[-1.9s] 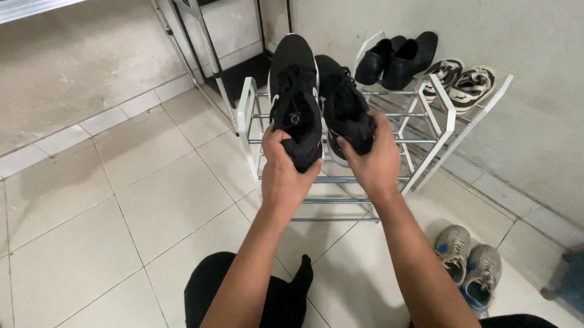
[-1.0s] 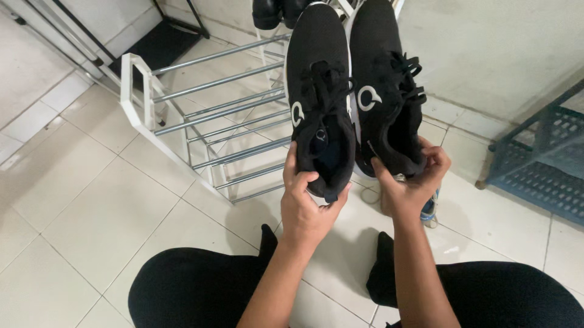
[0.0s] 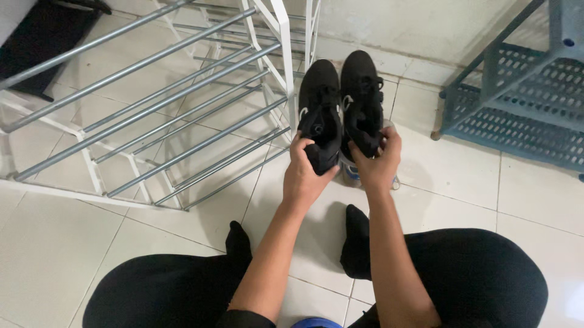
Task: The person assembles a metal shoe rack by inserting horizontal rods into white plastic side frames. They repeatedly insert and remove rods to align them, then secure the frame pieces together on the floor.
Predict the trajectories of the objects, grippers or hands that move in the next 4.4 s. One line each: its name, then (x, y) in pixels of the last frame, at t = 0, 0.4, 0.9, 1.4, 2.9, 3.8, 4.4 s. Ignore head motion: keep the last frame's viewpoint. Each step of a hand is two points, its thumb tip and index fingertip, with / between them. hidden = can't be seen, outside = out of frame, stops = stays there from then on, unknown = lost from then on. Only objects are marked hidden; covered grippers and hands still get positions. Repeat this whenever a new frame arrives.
black sneaker with white logo: (320, 114) (296, 116) (280, 135) (300, 151) (226, 150) stops
black sneaker with white logo: (362, 102) (333, 107) (313, 131) (327, 158) (270, 146) stops
white shoe rack with metal rods: (164, 109) (164, 109) (164, 109) (164, 109) (164, 109) (164, 109) (22, 119)
left hand: (336, 167)/(308, 140) (316, 172)/(295, 149) (305, 182)/(287, 160) (314, 193)/(302, 173) (257, 209)/(256, 199) outside outside
right hand: (352, 144)/(382, 130) (330, 146)/(348, 130) (311, 165)/(327, 145) (322, 182)/(340, 169) (291, 196)/(293, 187) (41, 172)/(24, 158) (61, 162)/(17, 127)

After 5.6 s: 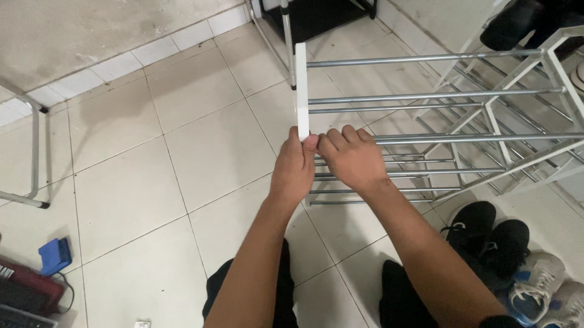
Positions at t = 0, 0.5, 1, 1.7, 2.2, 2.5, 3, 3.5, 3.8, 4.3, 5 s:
white shoe rack with metal rods: (429, 128) (432, 131) (436, 130) (427, 129) (425, 131) (423, 136) (427, 135) (420, 133) stops
metal rod: (452, 138) (452, 146) (449, 146) (439, 148) (438, 148) (433, 150) (435, 151) (431, 148) (427, 150) (432, 152) (423, 151)
left hand: (314, 136)/(309, 139) (319, 133)/(313, 134) (320, 139)/(315, 128) (311, 159)/(302, 157) (315, 169)/(302, 143) (316, 161)/(298, 150) (318, 166)/(299, 155) (314, 156)/(294, 134) (314, 155)/(295, 142) (303, 157)/(284, 131) (302, 152)/(286, 141)
right hand: (319, 146)/(327, 146) (318, 140)/(334, 152) (323, 150)/(326, 140) (317, 163)/(327, 167) (318, 164)/(317, 153) (316, 161)/(321, 157) (318, 162)/(320, 164) (307, 156)/(322, 152) (310, 152)/(320, 164) (306, 158)/(307, 138) (304, 155)/(317, 158)

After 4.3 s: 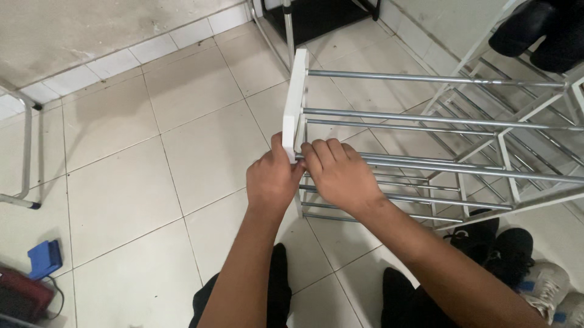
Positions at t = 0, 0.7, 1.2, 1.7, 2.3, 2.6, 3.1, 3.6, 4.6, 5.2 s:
white shoe rack with metal rods: (427, 143) (422, 143) (425, 151) (424, 153) (416, 159) (416, 156) (413, 157) (410, 158) (414, 169) (414, 169)
metal rod: (443, 168) (436, 164) (439, 178) (434, 181) (426, 187) (427, 185) (422, 185) (424, 181) (420, 195) (404, 187)
left hand: (303, 163)/(284, 137) (303, 158)/(286, 147) (295, 156)/(278, 147) (294, 152)/(278, 143) (290, 152)/(276, 142) (293, 151)/(277, 142) (293, 156)/(278, 141) (296, 150)/(279, 143) (286, 154)/(257, 129) (409, 196)/(398, 182)
right hand: (306, 165)/(308, 145) (305, 162)/(318, 165) (303, 168)/(308, 151) (294, 151)/(302, 166) (297, 159)/(300, 151) (295, 148)/(309, 166) (292, 164)/(300, 152) (289, 159)/(298, 167) (473, 201)/(487, 184) (509, 221)/(533, 198)

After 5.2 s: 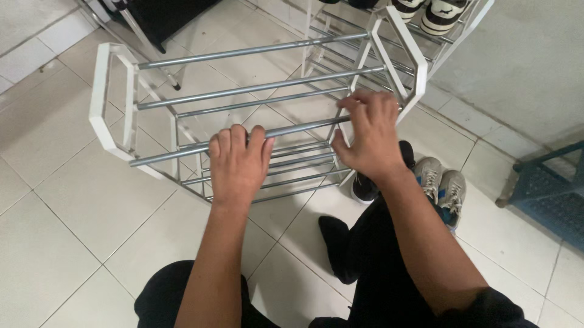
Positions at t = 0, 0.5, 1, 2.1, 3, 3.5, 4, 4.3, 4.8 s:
white shoe rack with metal rods: (265, 114) (247, 114) (224, 113) (226, 104) (212, 96) stops
metal rod: (265, 135) (244, 135) (217, 138) (218, 131) (198, 184) (289, 153) (315, 173) (360, 153) (414, 135)
left hand: (271, 141)/(258, 132) (297, 138)/(281, 120) (342, 120)/(342, 115) (354, 99)/(328, 110) (309, 138)/(300, 132) (263, 172)/(249, 174) (270, 192)/(260, 190) (274, 185)/(256, 184) (294, 156)/(279, 150)
right hand: (345, 133)/(348, 108) (377, 114)/(386, 107) (352, 129)/(363, 110) (350, 107)/(356, 95) (318, 133)/(304, 114) (379, 114)/(378, 105) (342, 171)/(328, 165) (385, 149)/(372, 145) (453, 136)/(453, 126)

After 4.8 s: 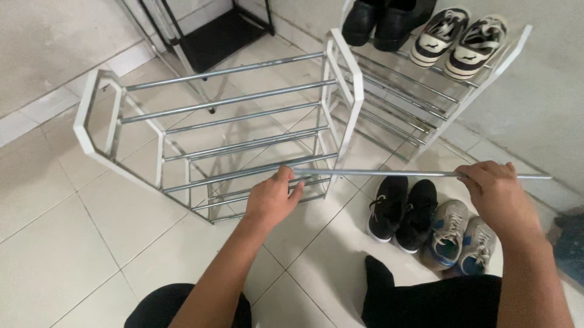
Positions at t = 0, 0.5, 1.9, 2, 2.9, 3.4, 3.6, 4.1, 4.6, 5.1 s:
white shoe rack with metal rods: (237, 129) (237, 129) (237, 129) (237, 129) (237, 129) (237, 129) (237, 129) (237, 129) (235, 127) (265, 134)
metal rod: (420, 174) (404, 104) (341, 118) (351, 134) (365, 139) (355, 129) (270, 177) stops
left hand: (301, 185)/(288, 178) (346, 155)/(334, 145) (332, 215)/(329, 210) (332, 221)/(327, 218) (333, 228)/(327, 215) (328, 222)/(320, 207) (325, 216)/(319, 211) (317, 188)/(311, 181) (258, 185)/(249, 181) (183, 158)/(163, 140)
right hand: (460, 178)/(461, 169) (390, 169)/(389, 171) (339, 202)/(345, 208) (343, 211)/(347, 217) (351, 217)/(353, 211) (342, 213)/(347, 199) (334, 207)/(337, 195) (312, 161)/(327, 134) (320, 138)/(327, 131) (351, 151)/(351, 148)

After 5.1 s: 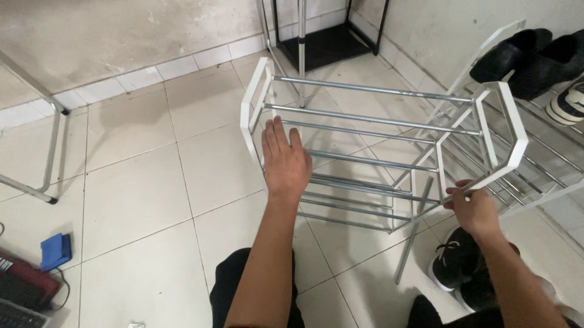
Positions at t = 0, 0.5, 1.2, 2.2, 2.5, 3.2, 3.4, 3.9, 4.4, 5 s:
white shoe rack with metal rods: (370, 150) (383, 161) (387, 177) (391, 185) (388, 186) (391, 188) stops
left hand: (301, 152)/(291, 132) (274, 157)/(257, 128) (275, 158)/(262, 143) (274, 166)/(265, 140) (275, 160)/(265, 137) (276, 158)/(267, 138) (277, 163)/(269, 138) (280, 158)/(270, 139) (278, 159)/(269, 139) (277, 164)/(270, 140)
right hand: (459, 191)/(458, 188) (461, 206)/(483, 216) (306, 160)/(313, 149) (290, 151)/(311, 166) (293, 159)/(299, 156) (285, 150)/(293, 160) (292, 159)/(292, 156) (284, 146)/(294, 159) (293, 161)/(294, 161) (294, 162)/(295, 159)

